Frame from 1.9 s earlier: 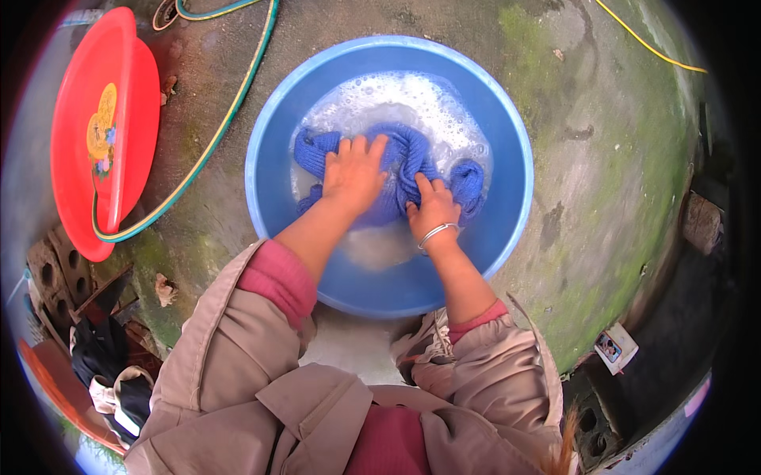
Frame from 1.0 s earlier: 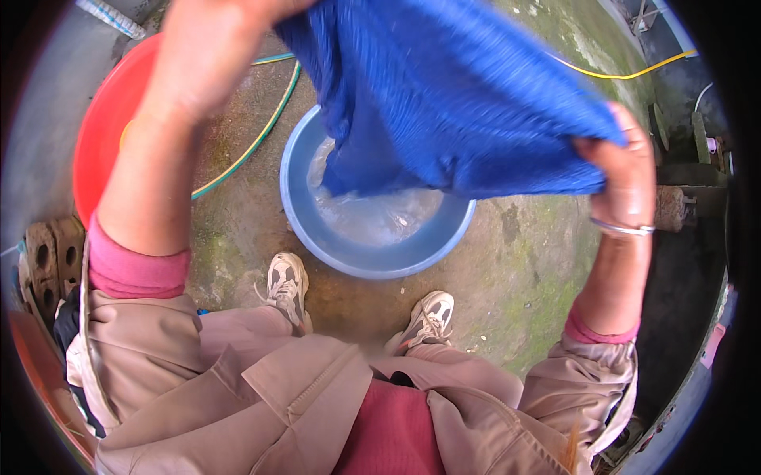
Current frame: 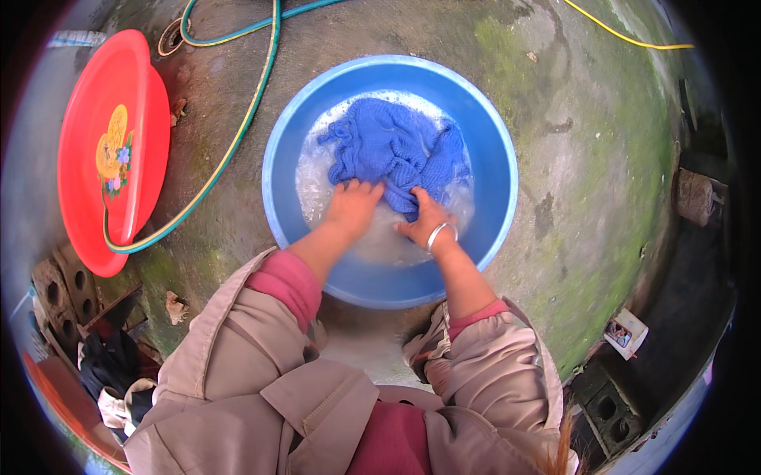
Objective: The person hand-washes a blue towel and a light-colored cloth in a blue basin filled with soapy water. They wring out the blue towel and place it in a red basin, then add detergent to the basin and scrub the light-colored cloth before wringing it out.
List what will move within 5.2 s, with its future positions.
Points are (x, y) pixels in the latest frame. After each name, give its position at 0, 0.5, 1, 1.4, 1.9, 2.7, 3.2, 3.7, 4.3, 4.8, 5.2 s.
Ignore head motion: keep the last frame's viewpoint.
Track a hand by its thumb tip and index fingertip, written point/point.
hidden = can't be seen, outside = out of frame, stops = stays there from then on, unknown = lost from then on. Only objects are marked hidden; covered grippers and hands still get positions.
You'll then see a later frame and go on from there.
blue knitted towel: (392, 151) (397, 177) (638, 304) (625, 313) (475, 235) (422, 216) (425, 214) (445, 206) (410, 204) (431, 217) (445, 250)
left hand: (361, 206)/(376, 186) (330, 235)/(336, 227) (688, 272)/(728, 216) unknown
right hand: (400, 226)/(417, 190) (418, 251)/(411, 243) (685, 336)/(727, 208) (633, 282)/(658, 211) (560, 278)/(555, 205) (478, 195)/(456, 179) (470, 196)/(447, 179) (498, 176)/(482, 155) (436, 210)/(414, 187) (453, 233)/(434, 213) (493, 249)/(449, 240)

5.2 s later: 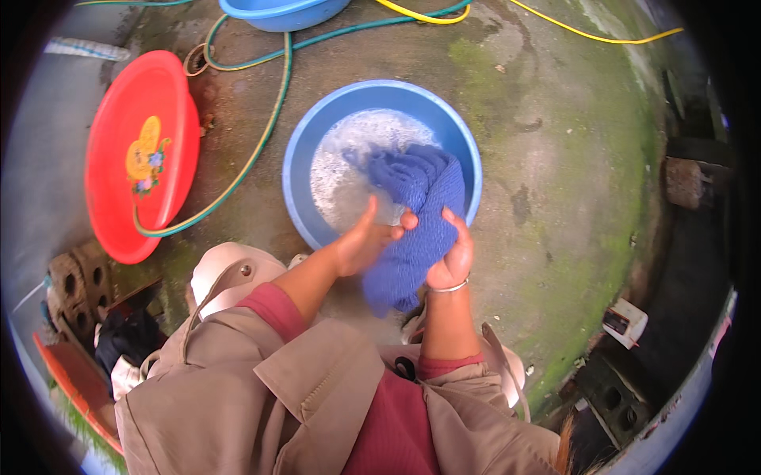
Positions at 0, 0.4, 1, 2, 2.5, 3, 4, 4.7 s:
blue knitted towel: (419, 216) (422, 230) (402, 178) (401, 236) (391, 228) (390, 186) (379, 242) (396, 264)
left hand: (370, 187)/(415, 227) (420, 176)/(445, 194) (420, 215)/(395, 196) (380, 178)/(422, 205) (398, 174)/(418, 197) (402, 201)/(398, 205) (408, 198)/(402, 202) (384, 178)/(437, 200)
right hand: (450, 208)/(416, 203) (438, 264)/(404, 258) (381, 267)/(419, 248) (431, 235)/(389, 227) (394, 262)/(393, 238) (357, 246)/(396, 242) (374, 237)/(370, 240) (416, 259)/(381, 274)

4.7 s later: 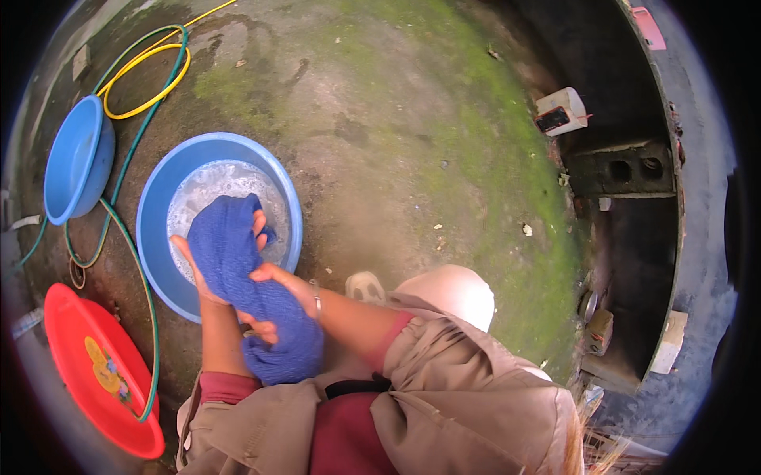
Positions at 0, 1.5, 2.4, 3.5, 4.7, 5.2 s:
blue knitted towel: (250, 283) (216, 255) (235, 253) (228, 232) (214, 223) (212, 209)
left hand: (181, 234)/(239, 205) (152, 218)/(124, 195) (226, 338)/(223, 285) (178, 250)/(197, 247) (151, 248)/(150, 246) (209, 245)/(230, 249)
right hand: (252, 263)/(238, 301) (197, 218)/(187, 251) (242, 184)/(201, 213) (234, 190)/(209, 210) (225, 198)/(196, 205) (202, 262)/(191, 236)

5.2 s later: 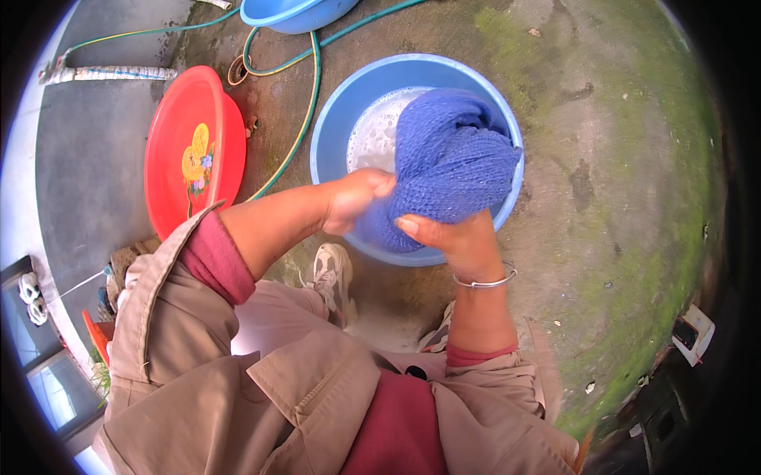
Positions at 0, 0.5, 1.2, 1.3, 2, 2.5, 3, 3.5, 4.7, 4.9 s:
blue knitted towel: (446, 164) (393, 190) (394, 210) (407, 220) (437, 213) (462, 257) (460, 256) (422, 228) (365, 222) (349, 202)
left hand: (409, 184)/(421, 200) (404, 235)/(413, 260) (356, 168)/(406, 205) (370, 152)/(434, 183) (450, 185)/(443, 163) (462, 228)/(450, 215) (402, 167)/(434, 224) (413, 138)/(440, 141) (331, 95)/(384, 94) (361, 112)/(373, 93)
right hand: (404, 217)/(411, 175) (377, 256)/(367, 204) (395, 217)/(380, 201) (398, 253)/(378, 234) (393, 253)/(429, 262) (519, 228)/(461, 211) (516, 271)/(440, 227) (456, 273)/(411, 253) (405, 206)/(341, 214) (385, 203)/(353, 171)

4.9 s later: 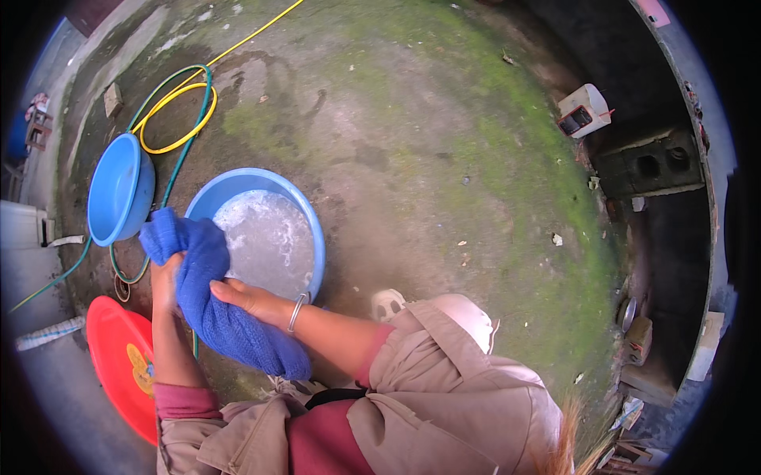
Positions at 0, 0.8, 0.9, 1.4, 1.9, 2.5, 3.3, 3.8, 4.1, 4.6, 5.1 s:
blue knitted towel: (218, 306) (235, 295) (239, 292) (219, 320) (230, 332) (256, 292) (220, 312) (254, 341) (260, 349) (232, 292) (211, 308)
left hand: (185, 252)/(186, 237) (175, 240)/(189, 234) (161, 256)/(196, 248) (177, 256)/(183, 235) (214, 269)/(204, 244) (181, 227)/(200, 229) (180, 259)/(180, 240) (216, 265)/(212, 253) (213, 269)/(211, 256) (144, 227)/(164, 214) (136, 267)/(155, 241)
right hand: (213, 284)/(206, 288) (220, 265)/(202, 294) (225, 255)/(203, 291) (211, 281)/(193, 305) (203, 312)/(210, 303) (244, 267)/(233, 299) (227, 305)/(213, 298) (212, 316)/(219, 313) (208, 318)/(215, 306) (241, 277)/(217, 310) (254, 279)/(221, 313)

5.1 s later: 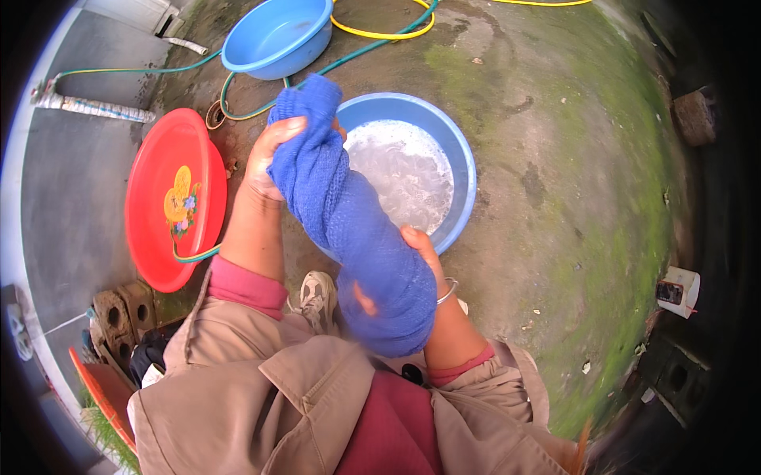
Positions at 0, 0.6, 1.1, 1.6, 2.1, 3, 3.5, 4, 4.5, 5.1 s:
blue knitted towel: (351, 223) (339, 268) (323, 284) (318, 240) (320, 259) (458, 181) (222, 110) (141, 184) (173, 188) (173, 188)
left hand: (295, 120)/(330, 110) (352, 177)/(349, 163) (339, 176)/(334, 173) (377, 159)/(364, 148) (371, 143)/(346, 137) (435, 258)/(410, 163) (150, 142)/(134, 118) (106, 186)/(93, 200) (205, 226)/(200, 232) (289, 157)/(281, 151)
right hand: (418, 231)/(353, 233) (328, 243)/(333, 226) (309, 238)/(321, 218) (326, 228)/(326, 193) (321, 222)/(332, 190) (530, 153)/(472, 123) (419, 175)/(408, 132) (432, 194)/(425, 188) (411, 191)/(410, 179) (454, 185)/(445, 160)

